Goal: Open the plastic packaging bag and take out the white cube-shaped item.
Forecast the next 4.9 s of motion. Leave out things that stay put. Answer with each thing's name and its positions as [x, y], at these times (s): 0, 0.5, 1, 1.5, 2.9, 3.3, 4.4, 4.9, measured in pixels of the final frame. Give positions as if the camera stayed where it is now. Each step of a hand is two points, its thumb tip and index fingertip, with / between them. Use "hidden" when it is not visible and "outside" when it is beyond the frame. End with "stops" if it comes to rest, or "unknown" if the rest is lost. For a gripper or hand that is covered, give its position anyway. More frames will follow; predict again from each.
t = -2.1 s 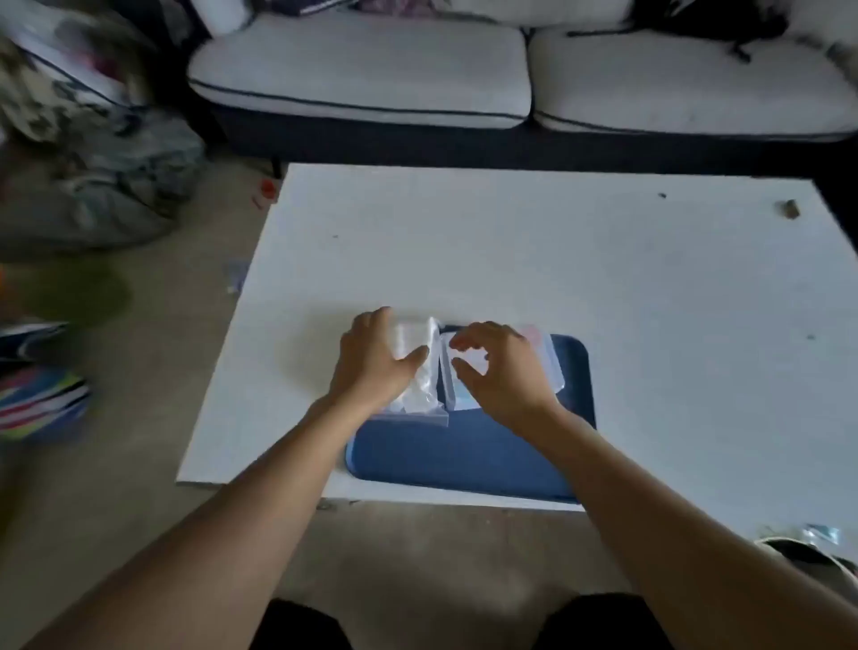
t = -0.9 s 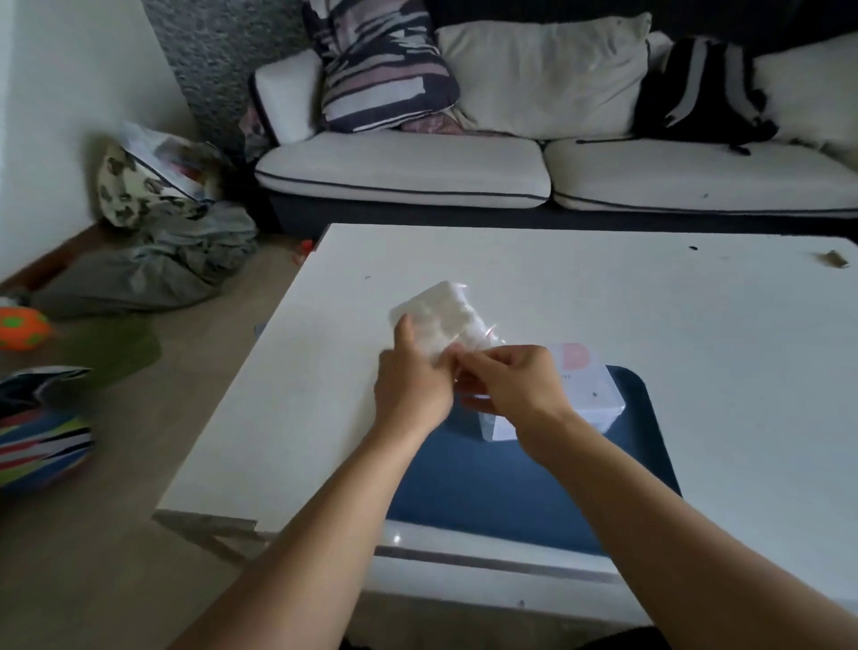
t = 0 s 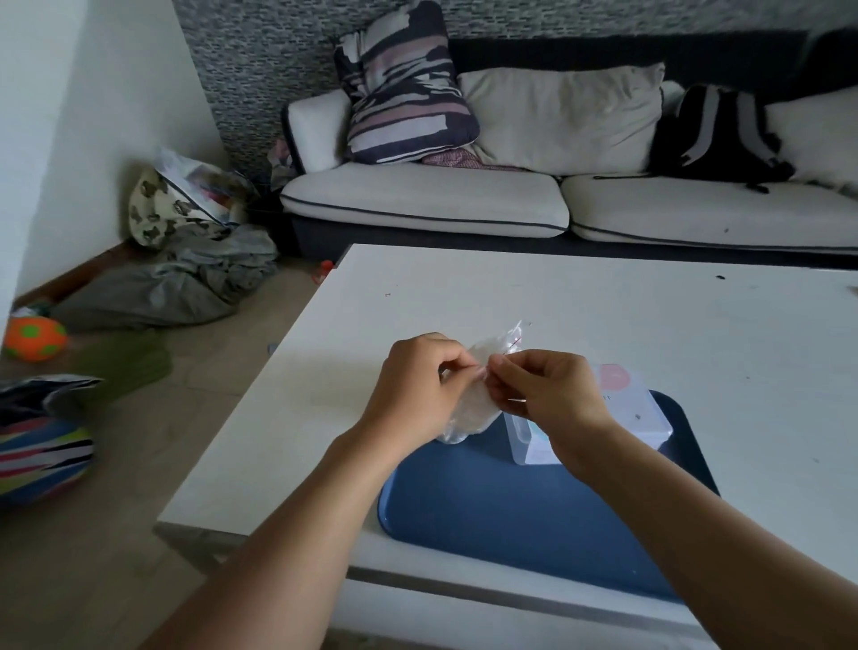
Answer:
clear plastic bag of cotton pads: [476, 389] [463, 383] [483, 383] [487, 438] [479, 430] [477, 417] [465, 434] [465, 505]
white plastic box with hinged lid: [607, 411] [607, 411] [607, 411] [573, 418] [598, 485] stops
stack of white cotton pads: hidden hidden hidden hidden hidden hidden [531, 375] [503, 381]
left hand: [475, 368]/[475, 375] [426, 319]/[426, 334] [493, 398]/[459, 341] [466, 459]/[478, 406] [472, 389]/[457, 392] [463, 350]/[465, 364] [434, 409]/[433, 398] [475, 311]/[515, 344]
right hand: [494, 360]/[489, 379] [503, 377]/[505, 397] [495, 397]/[510, 388] [598, 443]/[577, 400] [474, 433]/[477, 420] [460, 411]/[462, 359] [534, 382]/[519, 374] [507, 420]/[477, 377]

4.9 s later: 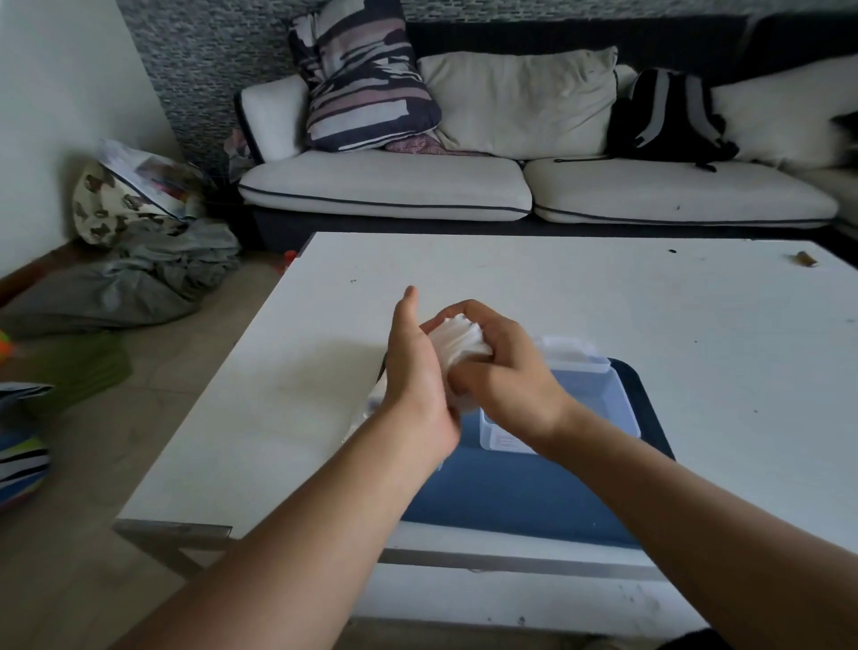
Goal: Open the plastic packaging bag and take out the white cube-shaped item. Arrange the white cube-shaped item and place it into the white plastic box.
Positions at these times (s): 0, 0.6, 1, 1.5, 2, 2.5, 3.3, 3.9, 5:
stack of white cotton pads: [460, 348] [442, 345] [448, 347] [454, 351] [459, 359] [464, 373] [462, 362] [460, 378] [462, 378]
left hand: [430, 282]/[471, 312] [446, 285]/[477, 323] [437, 277]/[484, 324] [440, 282]/[495, 307] [443, 291]/[498, 344] [480, 309]/[512, 358] [457, 336]/[505, 335] [463, 353]/[508, 364] [468, 379]/[508, 370]
right hand: [464, 384]/[435, 346] [455, 345]/[450, 291] [489, 356]/[453, 299] [454, 327]/[448, 310] [473, 331]/[466, 314] [469, 339]/[466, 302] [470, 347]/[453, 323] [464, 358]/[457, 346] [445, 373]/[433, 325]

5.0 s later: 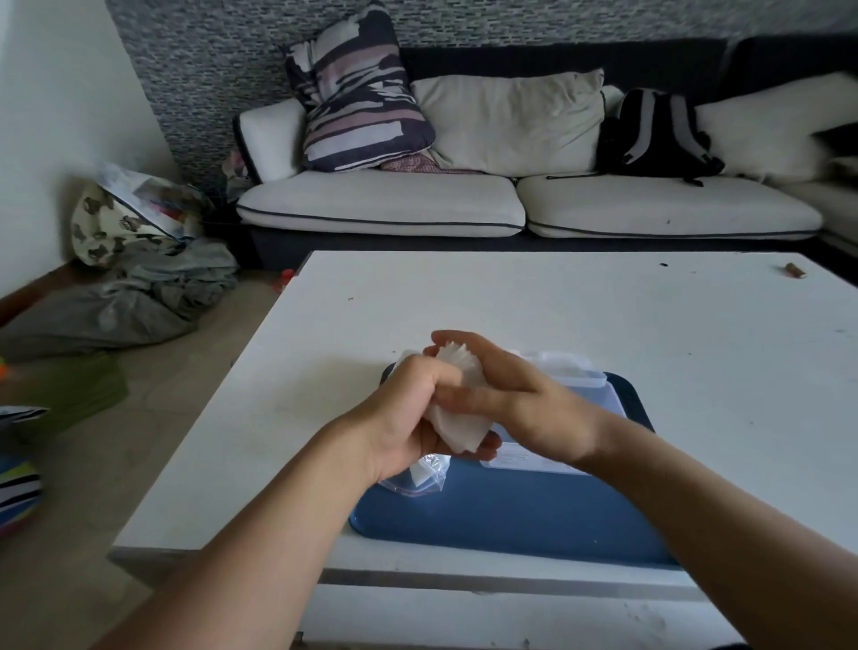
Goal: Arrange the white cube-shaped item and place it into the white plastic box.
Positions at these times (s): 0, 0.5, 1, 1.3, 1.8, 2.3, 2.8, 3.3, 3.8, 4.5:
clear plastic bag of cotton pads: [421, 473] [421, 473] [421, 473] [421, 473] [421, 473] [421, 473] [411, 419] [418, 395] [417, 403] [417, 425]
white plastic box with hinged lid: [566, 402] [566, 402] [566, 402] [563, 422] [558, 424] [555, 429] [534, 440] stops
stack of white cotton pads: [459, 398] [459, 368] [579, 370] [585, 404] [587, 414] [571, 429] stops
left hand: [465, 398]/[504, 388] [415, 308]/[458, 333] [516, 367]/[504, 358] [522, 459]/[513, 438] [497, 452]/[507, 467] [495, 451]/[505, 463] [378, 445]/[360, 415] [400, 353]/[386, 374] [416, 392]/[395, 394] [452, 402]/[417, 365]
right hand: [442, 393]/[430, 345] [439, 357]/[440, 356] [549, 355]/[582, 368] [574, 396]/[603, 392] [562, 399]/[596, 390] [558, 414]/[558, 428] [409, 496]/[395, 487] [465, 398]/[441, 359] [454, 414]/[447, 394] [468, 402]/[468, 370]

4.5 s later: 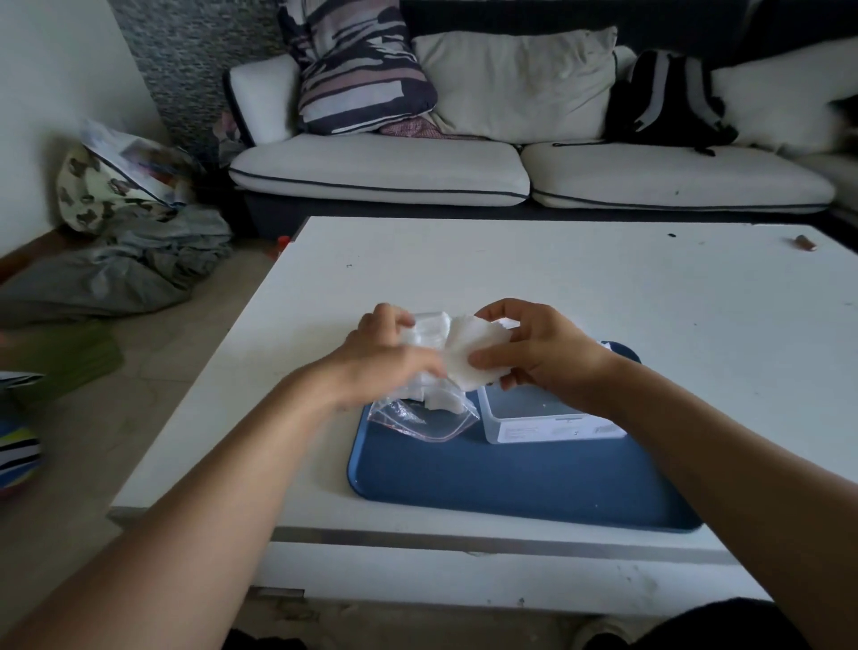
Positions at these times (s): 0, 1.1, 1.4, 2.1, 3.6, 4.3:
clear plastic bag of cotton pads: [424, 382] [428, 415] stops
stack of white cotton pads: [475, 351] [460, 366] [464, 370] [476, 335] [552, 318] [567, 378]
left hand: [457, 365]/[420, 328] [444, 337]/[472, 346] [457, 318]/[475, 351] [494, 314]/[487, 296] [490, 333]/[485, 317] [516, 425]/[510, 419]
right hand: [473, 365]/[473, 334] [472, 355]/[472, 298] [473, 356]/[475, 294] [492, 263]/[460, 290] [549, 307]/[569, 323] [571, 363]/[591, 353]

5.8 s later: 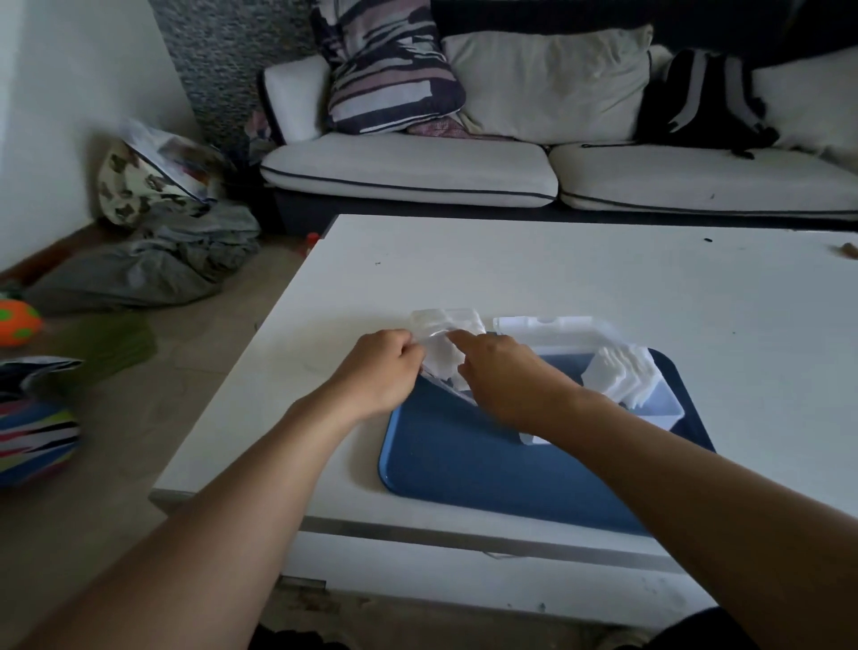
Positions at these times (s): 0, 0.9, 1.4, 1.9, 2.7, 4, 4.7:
clear plastic bag of cotton pads: [442, 347] [442, 353] [483, 413] [483, 413] [483, 413] [451, 366] [463, 358]
white plastic box with hinged lid: [579, 378] [579, 378] [579, 378] [579, 378] [588, 391] [606, 393] [606, 393]
stack of white cotton pads: hidden [451, 377] [486, 336] [499, 323] [583, 374] [600, 366] [600, 366]
left hand: [409, 343]/[400, 372] [404, 370]/[404, 389] [462, 267]/[497, 300] [459, 258]/[511, 290] [567, 439]/[563, 413] [413, 368]/[404, 381] [437, 347]/[421, 352]
right hand: [464, 368]/[445, 338] [454, 380]/[474, 383] [480, 347]/[461, 342] [502, 321]/[474, 324] [589, 368]/[603, 373] [477, 397]/[455, 380] [492, 368]/[482, 350]

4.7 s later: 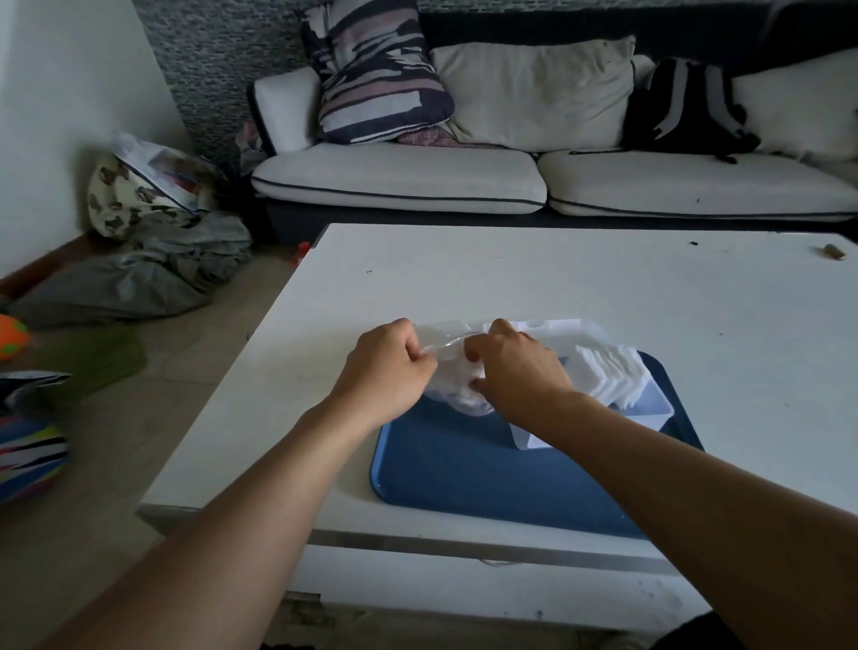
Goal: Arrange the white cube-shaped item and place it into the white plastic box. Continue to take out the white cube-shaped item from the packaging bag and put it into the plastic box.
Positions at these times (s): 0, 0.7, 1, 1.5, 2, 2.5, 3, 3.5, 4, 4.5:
clear plastic bag of cotton pads: [452, 365] [448, 377] [475, 414] stops
stack of white cotton pads: hidden [498, 335] [475, 339] [476, 332] [484, 325] [477, 339] [480, 342] [559, 360] [558, 381] hidden
left hand: [428, 353]/[411, 359] [427, 416]/[412, 353] [447, 280]/[492, 316] [457, 290]/[496, 304] [471, 286]/[508, 302] [451, 264]/[498, 315] [420, 257]/[486, 294] [553, 426]/[543, 409] [550, 458]/[543, 427] [553, 459]/[544, 433]
right hand: [482, 373]/[472, 356] [497, 330]/[501, 314] [491, 334]/[461, 319] [482, 330]/[474, 272] [458, 356]/[464, 307] [478, 323]/[457, 331] [466, 343]/[451, 335] [544, 364]/[579, 345] [560, 383]/[579, 362] [524, 343]/[526, 386]

